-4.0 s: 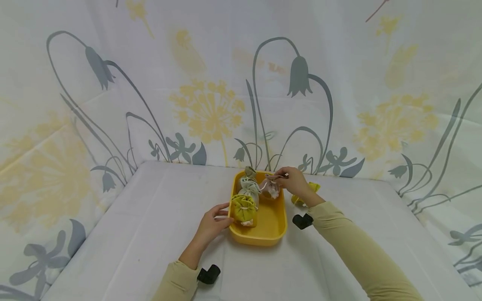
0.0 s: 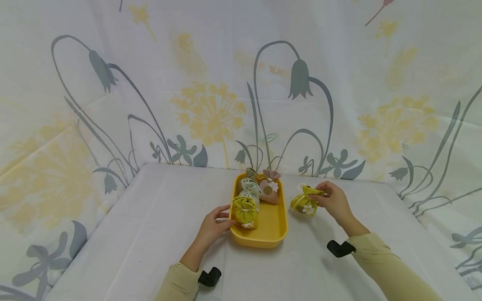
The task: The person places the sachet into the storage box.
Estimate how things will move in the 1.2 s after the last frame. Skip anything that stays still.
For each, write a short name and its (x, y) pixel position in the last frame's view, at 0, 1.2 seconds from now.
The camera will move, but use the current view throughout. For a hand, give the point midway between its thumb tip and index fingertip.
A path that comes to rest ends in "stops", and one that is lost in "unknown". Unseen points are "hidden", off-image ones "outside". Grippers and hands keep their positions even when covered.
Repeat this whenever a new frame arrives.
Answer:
yellow drawstring sachet: (305, 203) (279, 195)
right hand: (314, 193) (290, 185)

